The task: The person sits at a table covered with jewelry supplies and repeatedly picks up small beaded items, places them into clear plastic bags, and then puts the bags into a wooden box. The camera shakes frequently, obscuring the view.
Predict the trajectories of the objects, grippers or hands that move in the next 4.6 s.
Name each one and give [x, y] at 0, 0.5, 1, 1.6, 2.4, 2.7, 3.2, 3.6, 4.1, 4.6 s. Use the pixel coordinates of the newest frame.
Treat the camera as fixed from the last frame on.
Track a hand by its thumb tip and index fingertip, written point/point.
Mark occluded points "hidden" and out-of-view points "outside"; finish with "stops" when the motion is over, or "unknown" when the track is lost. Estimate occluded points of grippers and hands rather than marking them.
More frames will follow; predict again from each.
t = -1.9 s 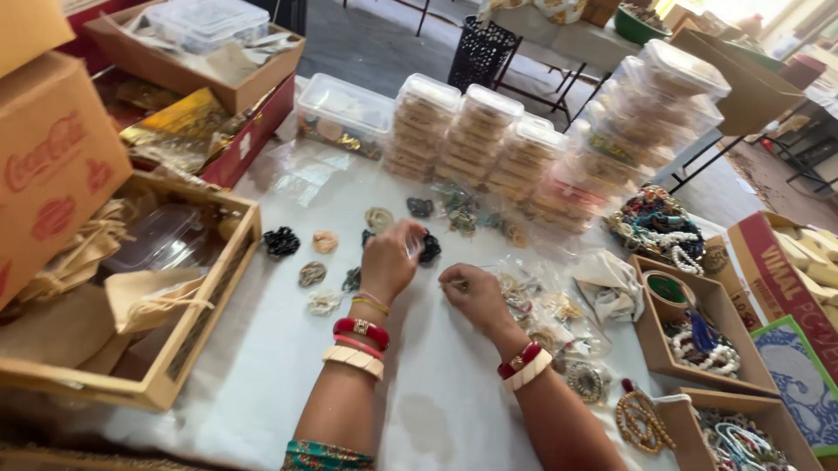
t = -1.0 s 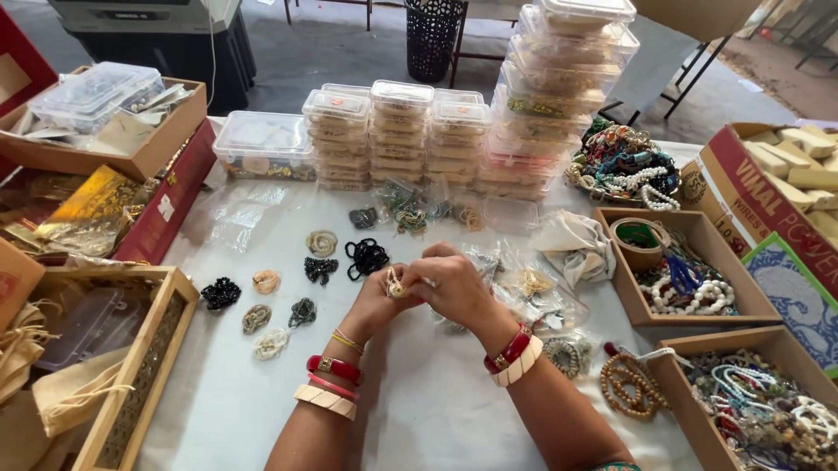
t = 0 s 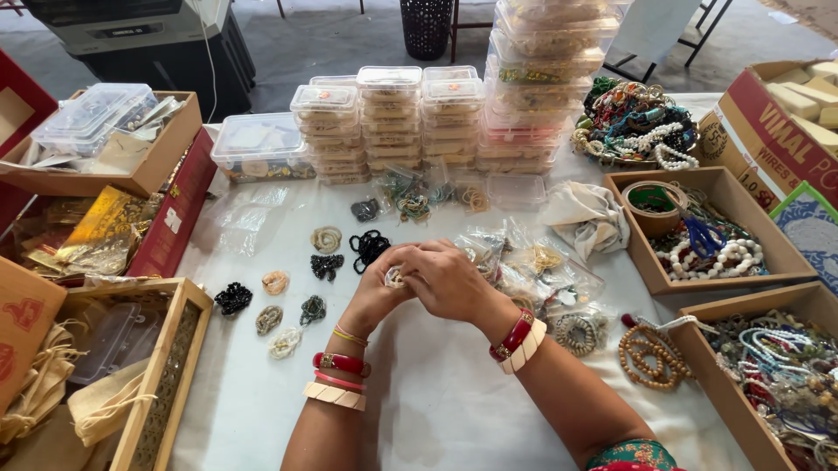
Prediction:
cream bead strand: [394, 276] [396, 255] [396, 264] [393, 269] [411, 272] [410, 267] [432, 271] [443, 264] stops
small clear plastic bag: [394, 277] [395, 257] [395, 262] [393, 265] [409, 270] [408, 264] [432, 268] [441, 262] stops
left hand: [423, 287]/[421, 249] [399, 275]/[398, 253] [375, 259]/[382, 256] [376, 249]/[380, 247] [392, 269]/[393, 264] [389, 269]/[389, 263] [376, 255]/[379, 260] [321, 230]/[320, 234] [286, 243]/[265, 232] [153, 320]/[153, 312]
right hand: [409, 278]/[396, 268] [404, 260]/[409, 255] [395, 272]/[392, 255] [399, 259]/[400, 250] [406, 251]/[409, 249] [407, 242]/[412, 243] [427, 238]/[427, 235] [430, 249]/[424, 246] [391, 304]/[379, 307] [386, 302]/[376, 304]

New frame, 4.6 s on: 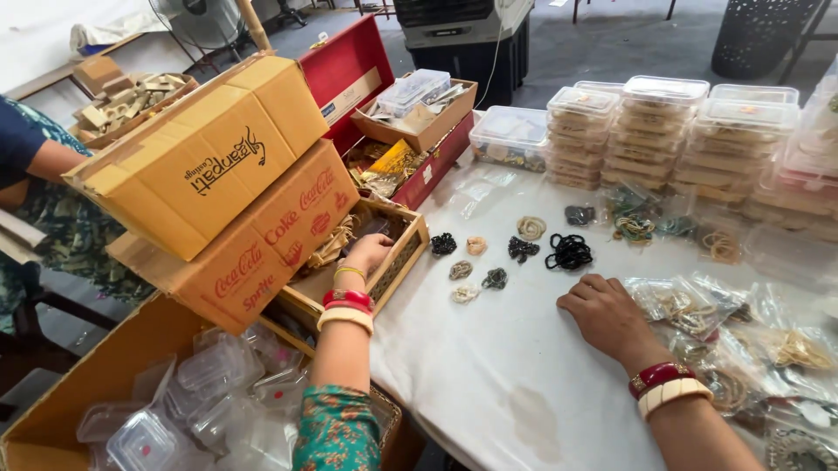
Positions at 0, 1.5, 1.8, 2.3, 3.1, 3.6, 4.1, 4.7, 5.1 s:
small clear plastic bag: hidden hidden hidden hidden [530, 254] [550, 272] stops
left hand: [392, 248]/[393, 244] [414, 264]/[413, 263] [348, 275]/[344, 274] [329, 238]/[314, 245] [531, 249]/[526, 249] [546, 269]/[540, 273] [550, 269]/[544, 273] [551, 272]/[543, 266] [551, 277]/[540, 264]
right hand: [574, 307]/[563, 305] [548, 287]/[542, 284] [548, 283]/[540, 284] [560, 298]/[551, 297] [569, 277]/[564, 258] [549, 284]/[549, 263] [562, 274]/[554, 269] [561, 273]/[567, 273] [559, 272]/[559, 268]

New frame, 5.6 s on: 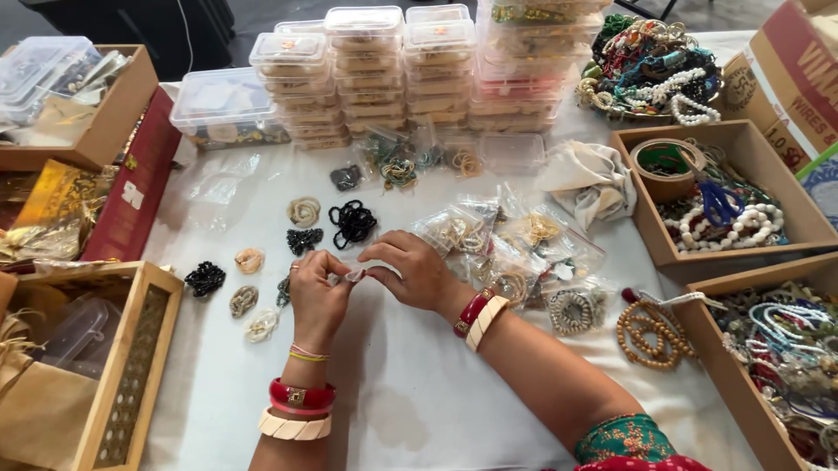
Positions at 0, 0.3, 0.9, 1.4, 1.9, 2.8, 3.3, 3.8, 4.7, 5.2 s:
dark grey-green bead strand: [284, 290] [284, 290] [284, 290] [284, 290] [312, 282] [371, 265] [369, 271] [353, 281] [347, 279] [349, 275]
small clear plastic bag: [355, 275] [356, 277] [357, 275] [362, 272] [278, 246] [323, 265] [355, 275] [354, 282] [349, 280] [351, 275]
left hand: [357, 269]/[341, 274] [362, 273]/[342, 274] [370, 277]/[357, 261] [375, 275]/[366, 253] [298, 246]/[287, 230] [343, 266]/[321, 247] [380, 275]/[368, 261] [383, 278]/[372, 257] [381, 278]/[370, 265] [372, 274]/[371, 266]
right hand: [368, 272]/[365, 262] [368, 276]/[367, 267] [368, 295]/[355, 275] [358, 300]/[365, 274] [349, 280]/[346, 258] [366, 268]/[359, 259] [366, 272]/[358, 267] [356, 278]/[350, 262] [362, 276]/[357, 271] [364, 286]/[355, 270]

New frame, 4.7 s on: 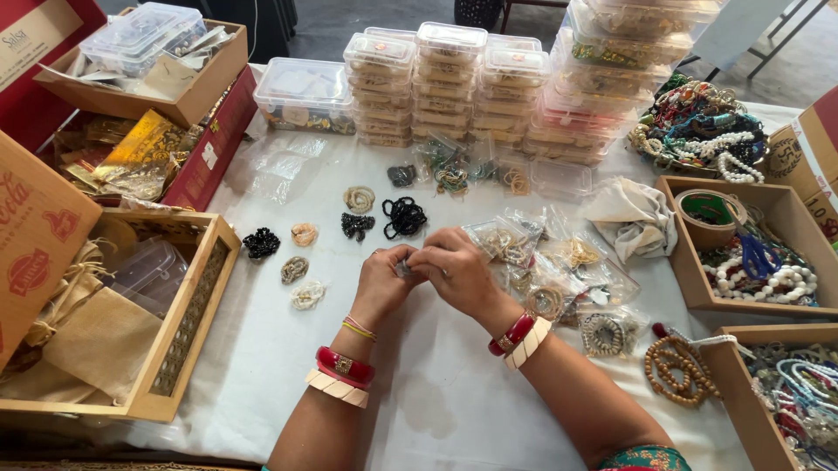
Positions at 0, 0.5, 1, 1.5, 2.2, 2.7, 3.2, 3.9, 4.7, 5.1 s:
dark grey-green bead strand: [402, 267] [404, 264] [405, 259] [406, 265] [403, 270] [417, 270] [412, 272] [403, 267] [445, 251] [476, 224]
small clear plastic bag: [402, 268] [403, 265] [402, 258] [402, 263] [401, 267] [413, 266] [410, 268] [403, 264] [445, 250] [477, 223]
left hand: [429, 273]/[419, 258] [421, 268]/[422, 260] [427, 272]/[421, 253] [420, 264]/[421, 253] [405, 248]/[407, 246] [416, 264]/[416, 259] [415, 248]/[407, 249] [418, 253]/[410, 252] [389, 222]/[387, 230] [394, 225]/[391, 232]
right hand: [420, 266]/[418, 260] [419, 276]/[415, 258] [425, 260]/[430, 257] [425, 265]/[432, 257] [426, 254]/[427, 249] [431, 253]/[432, 247] [429, 253]/[434, 250] [424, 255]/[428, 248] [458, 236]/[468, 226] [496, 199]/[502, 199]

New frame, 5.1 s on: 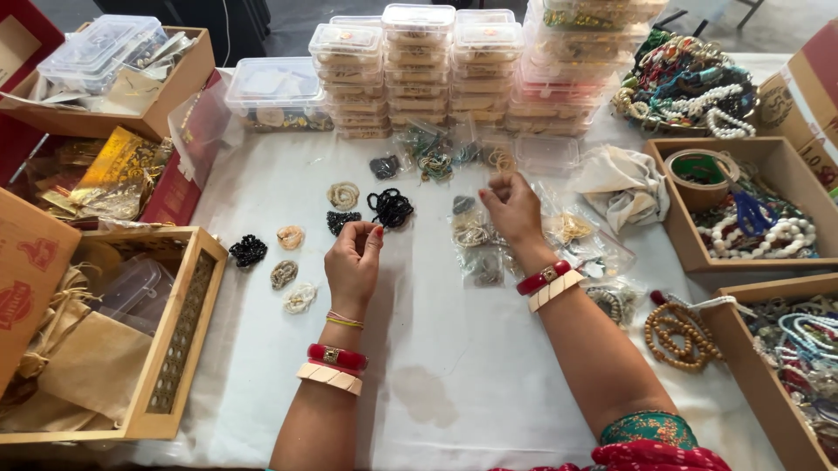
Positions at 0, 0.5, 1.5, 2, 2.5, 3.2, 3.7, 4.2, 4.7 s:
clear plastic zip bag: hidden hidden hidden hidden [115, 327] [340, 248] [426, 240] [418, 263] [408, 245]
left hand: [378, 225]/[377, 232] [360, 227]/[353, 228] [166, 299]/[165, 307] [124, 354]/[132, 331] [120, 309]/[83, 329] [312, 241]/[303, 230] [400, 250]/[400, 243] [407, 255]/[407, 252] [421, 246]/[408, 251]
right hand: [481, 187]/[487, 186] [418, 251]/[413, 248] [410, 297]/[405, 294] [411, 293]/[406, 291] [414, 292]/[409, 289] [411, 279]/[404, 260] [441, 234]/[437, 227] [426, 250]/[431, 251] [432, 241]/[430, 243]

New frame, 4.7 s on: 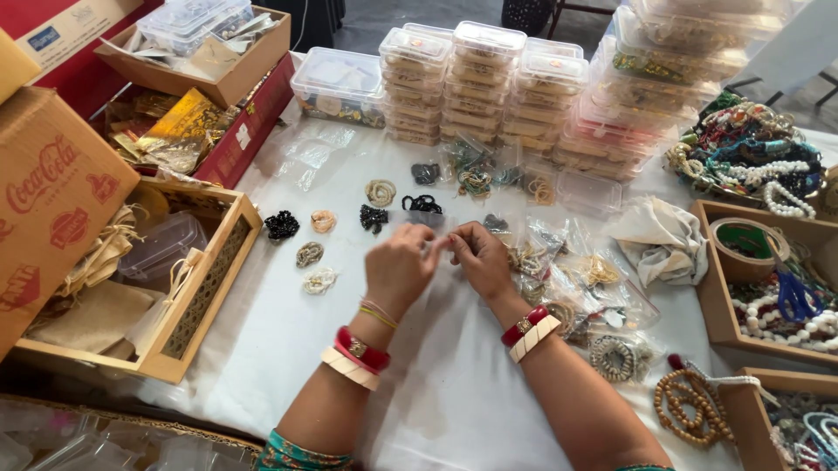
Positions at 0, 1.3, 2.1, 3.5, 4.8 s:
clear plastic zip bag: [429, 235] [448, 246] [447, 247] [379, 210] [462, 261]
looped black bead strand: [422, 209] [422, 209] [422, 209] [431, 217] [486, 257]
left hand: [441, 237]/[429, 239] [454, 255]/[440, 238] [453, 262]/[442, 222] [395, 213]/[366, 185] [476, 278]/[467, 246]
right hand: [453, 237]/[451, 239] [467, 239]/[462, 234] [456, 242]/[457, 238] [421, 235]/[442, 194] [471, 255]/[476, 246]

